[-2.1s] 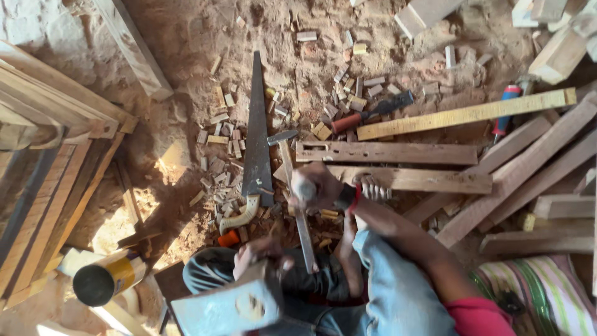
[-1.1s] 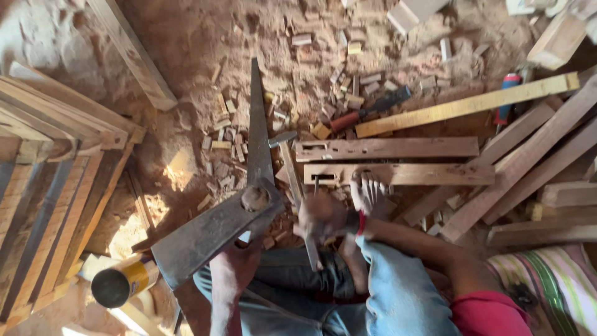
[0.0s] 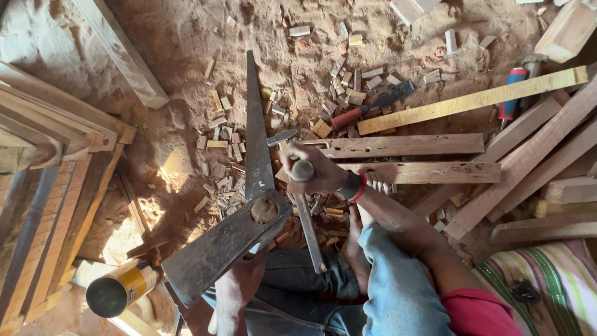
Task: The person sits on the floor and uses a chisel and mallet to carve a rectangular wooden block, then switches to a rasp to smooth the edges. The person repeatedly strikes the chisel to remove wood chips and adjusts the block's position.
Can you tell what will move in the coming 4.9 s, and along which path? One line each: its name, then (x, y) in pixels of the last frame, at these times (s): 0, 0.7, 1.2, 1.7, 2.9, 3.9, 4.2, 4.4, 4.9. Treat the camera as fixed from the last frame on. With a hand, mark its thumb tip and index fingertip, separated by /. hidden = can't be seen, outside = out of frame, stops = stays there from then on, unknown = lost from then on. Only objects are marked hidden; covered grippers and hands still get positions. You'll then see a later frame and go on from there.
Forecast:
steel adze hammer with wooden handle: (231, 243) (239, 252) (233, 204) (234, 229) (291, 216) stops
narrow chisel with metal-capped handle: (302, 171) (316, 178) (293, 178) (273, 178) hidden hidden hidden hidden hidden
mortised wooden rail: (403, 173) (403, 173) (403, 173) (403, 173) (401, 157) (432, 152) (424, 150) (406, 160) (399, 161)
left hand: (264, 244)/(257, 233) (272, 238)/(265, 223) (259, 229)/(246, 217) (261, 244)/(250, 229) (309, 235)/(301, 238) stops
right hand: (293, 189)/(289, 157) (305, 192)/(306, 183) (268, 190)/(273, 187) (267, 196)/(277, 191) (404, 171)/(404, 141) (447, 193)/(450, 169) (440, 181)/(445, 170) (433, 187)/(442, 155) (400, 172)/(400, 142)

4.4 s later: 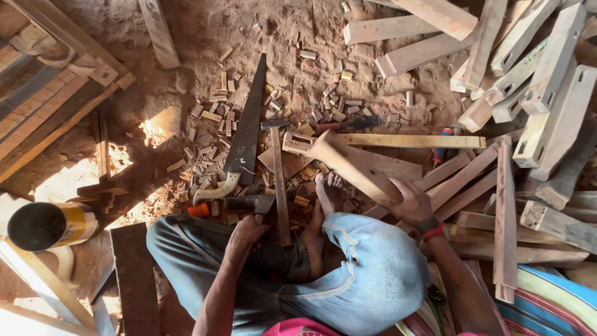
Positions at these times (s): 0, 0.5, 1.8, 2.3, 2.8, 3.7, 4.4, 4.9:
steel adze hammer with wooden handle: (256, 205) (255, 207) (241, 212) (242, 213) (244, 213) (248, 210) (257, 202) (256, 203)
mortised wooden rail: (364, 175) (357, 177) (349, 175) (349, 175) (349, 175) (349, 175) (364, 152) (383, 98)
mortised wooden rail: (366, 160) (366, 160) (350, 157) (350, 153) (354, 153) (356, 150) stops
left hand: (268, 225)/(258, 232) (268, 226)/(257, 232) (251, 233)/(244, 225) (252, 234)/(243, 228) (258, 231)/(247, 227) (261, 229)/(251, 226) (263, 217)/(257, 194) (261, 217)/(256, 195)
right hand: (381, 202)/(390, 180) (356, 190)/(360, 165) (354, 169)/(353, 150) (357, 163)/(356, 145) (360, 157)/(359, 149) (363, 152)/(358, 143) (366, 166)/(364, 140) (335, 151)/(333, 127)

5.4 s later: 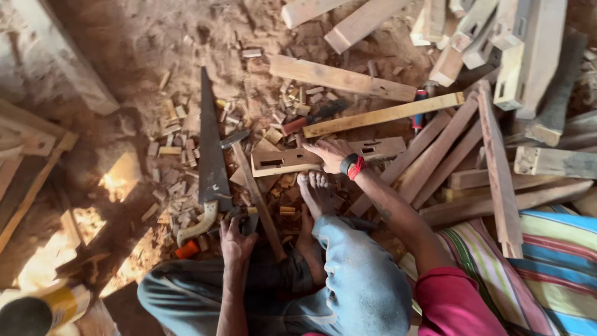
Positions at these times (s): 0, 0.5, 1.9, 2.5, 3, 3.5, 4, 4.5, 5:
steel adze hammer with wooden handle: (246, 222) (245, 224) (244, 231) (245, 229) (241, 228) (211, 242) (161, 264) (191, 214) (188, 236)
narrow chisel with metal-capped handle: (368, 225) (368, 225) (368, 225) (368, 225) (368, 225) (368, 225) (369, 190) (370, 141) (284, 137)
mortised wooden rail: (328, 156) (340, 157) (337, 172) (336, 154) (337, 168) stops
left hand: (255, 234)/(241, 212) (255, 236)/(243, 216) (263, 241)/(258, 239) (266, 237)/(261, 237) (259, 233)/(250, 230) (219, 232)/(203, 222) (219, 233)/(210, 231) (234, 211)/(230, 199) (235, 220)/(228, 212)
right hand: (327, 161)/(301, 141) (332, 162)/(308, 140) (337, 180)/(314, 160) (332, 164)/(315, 137) (330, 173)/(311, 151) (365, 172)/(362, 149) (357, 231)/(348, 216) (357, 141)/(363, 126) (279, 146)/(280, 138)

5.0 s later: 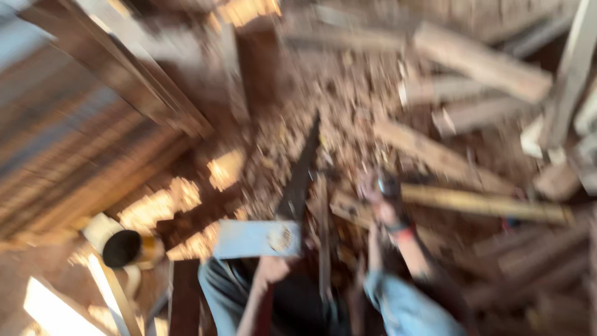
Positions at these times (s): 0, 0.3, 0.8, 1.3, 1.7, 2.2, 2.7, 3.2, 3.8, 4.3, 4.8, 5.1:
steel adze hammer with wooden handle: (259, 240) (247, 265) (253, 266) (259, 264) (256, 262) (253, 246) (160, 232) (180, 236) (233, 172) (319, 184) (316, 193) (291, 171)
narrow chisel with metal-capped handle: (381, 187) (381, 199) (378, 201) (370, 201) (369, 197) (359, 194) (344, 192) (338, 191) (336, 190) (339, 192) (343, 194) (361, 201)
left hand: (302, 243)/(299, 234) (305, 253)/(297, 243) (308, 260)/(302, 258) (310, 258)/(306, 253) (304, 257)/(306, 248) (307, 250)/(302, 244) (286, 222)/(274, 212) (283, 260)/(276, 226) (303, 234)/(295, 209) (305, 217)/(303, 207) (299, 210)/(301, 198) (307, 221)/(301, 205)
right hand: (369, 194)/(371, 188) (378, 198)/(381, 195) (373, 198)/(374, 199) (357, 202)/(360, 202) (354, 197)/(355, 197) (341, 198)/(345, 198) (327, 196)/(333, 195) (323, 196)/(330, 196) (321, 195)/(327, 194) (323, 190)/(322, 191) (324, 200)/(329, 188) (344, 205)/(347, 204)

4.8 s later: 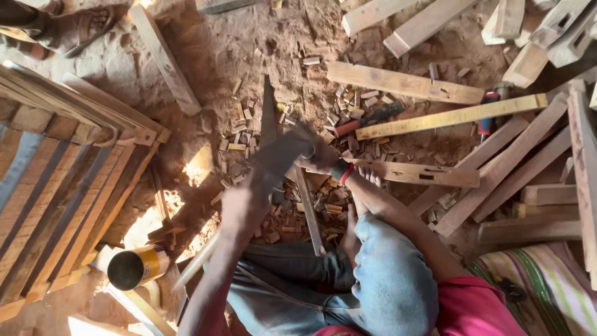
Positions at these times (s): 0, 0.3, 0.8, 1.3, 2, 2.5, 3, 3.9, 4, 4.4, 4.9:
steel adze hammer with wooden handle: (278, 161) (245, 148) (231, 237) (213, 259) (210, 276) (219, 278) (217, 278) (227, 176) (286, 139) (98, 197) (209, 152)
narrow chisel with metal-capped handle: (308, 152) (328, 153) (355, 162) (358, 166) (339, 134) (336, 134) (330, 135) (316, 150) (314, 152) (309, 158) (309, 160)
left hand: (267, 183)/(265, 170) (277, 191)/(267, 178) (280, 194)/(271, 189) (262, 211)/(253, 208) (253, 220)/(247, 222) (258, 223)/(249, 224) (261, 223)/(250, 222) (270, 189)/(263, 170) (278, 173)/(273, 149) (196, 178)/(165, 141) (268, 176)/(262, 168)
right hand: (293, 164)/(294, 150) (313, 162)/(317, 160) (358, 171)/(361, 164) (353, 177)/(358, 172) (333, 125)/(335, 129) (332, 120)/(337, 125) (323, 128)/(329, 130) (302, 154)/(304, 143) (301, 158)/(302, 151) (295, 169)/(303, 164) (295, 169)/(298, 159)

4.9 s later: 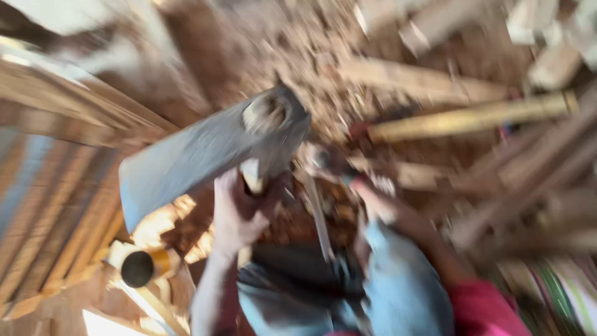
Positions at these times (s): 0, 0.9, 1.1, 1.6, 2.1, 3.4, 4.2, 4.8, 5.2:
steel adze hammer with wooden handle: (219, 157) (257, 253) (249, 260) (250, 251) (254, 255) (300, 170) (249, 254) (242, 254) (233, 261)
narrow chisel with metal-capped handle: (320, 159) (357, 163) (359, 168) (358, 159) (353, 172) hidden (380, 141) (373, 152) (373, 152)
wide chisel with red handle: (379, 114) (379, 114) (379, 114) (379, 114) (379, 114) (379, 114) (379, 114) (362, 105) (332, 125)
left hand: (279, 182)/(274, 173) (302, 216)/(300, 217) (296, 219)/(295, 225) (297, 213)/(290, 218) (299, 216)/(293, 212) (297, 197)/(288, 178) (300, 228)/(297, 221) (290, 220)/(277, 217) (289, 223)/(279, 220)
right hand: (305, 168)/(309, 157) (342, 174)/(345, 171) (349, 167)/(352, 167) (351, 159)/(356, 159) (332, 175)/(336, 170) (323, 162)/(318, 155) (327, 145)/(344, 140) (357, 112)/(355, 112) (351, 126)/(354, 111)

